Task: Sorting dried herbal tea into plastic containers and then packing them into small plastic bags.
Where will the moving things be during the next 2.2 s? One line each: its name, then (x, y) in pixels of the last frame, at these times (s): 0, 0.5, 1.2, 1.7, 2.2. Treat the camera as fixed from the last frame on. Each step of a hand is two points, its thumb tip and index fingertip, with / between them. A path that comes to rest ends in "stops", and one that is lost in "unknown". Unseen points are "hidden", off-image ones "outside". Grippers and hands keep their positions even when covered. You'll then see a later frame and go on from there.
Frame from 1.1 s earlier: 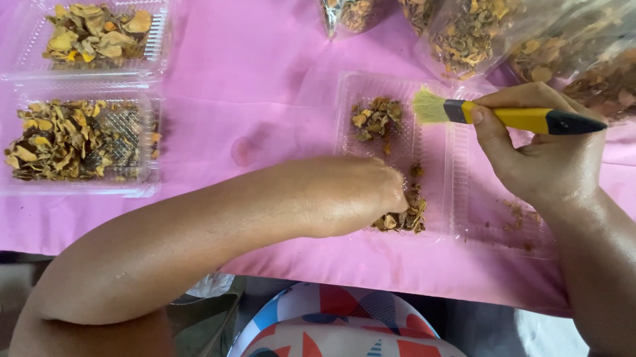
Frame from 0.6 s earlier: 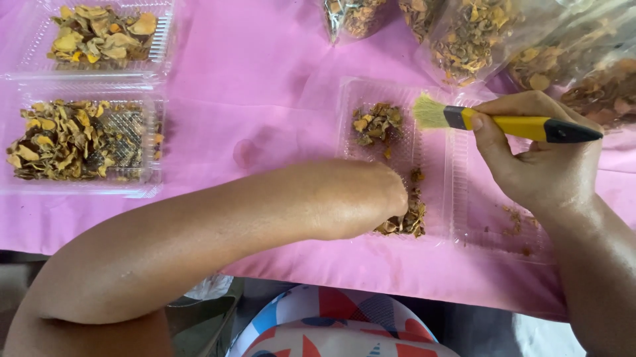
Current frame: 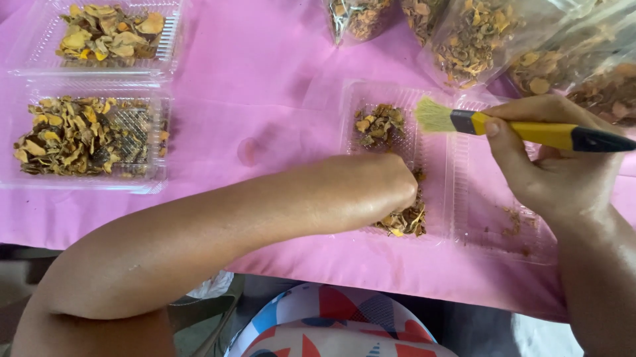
yellow and black paintbrush: (522, 129) (517, 196) (527, 153) (522, 163) (522, 174)
left hand: (355, 216)/(373, 198) (388, 191)/(404, 183) (395, 173)/(404, 165) (367, 174)/(410, 162) (389, 170)/(404, 139)
right hand: (490, 118)/(497, 114) (527, 199)/(519, 181) (547, 130)/(533, 142) (536, 139)/(530, 146) (544, 160)/(538, 161)

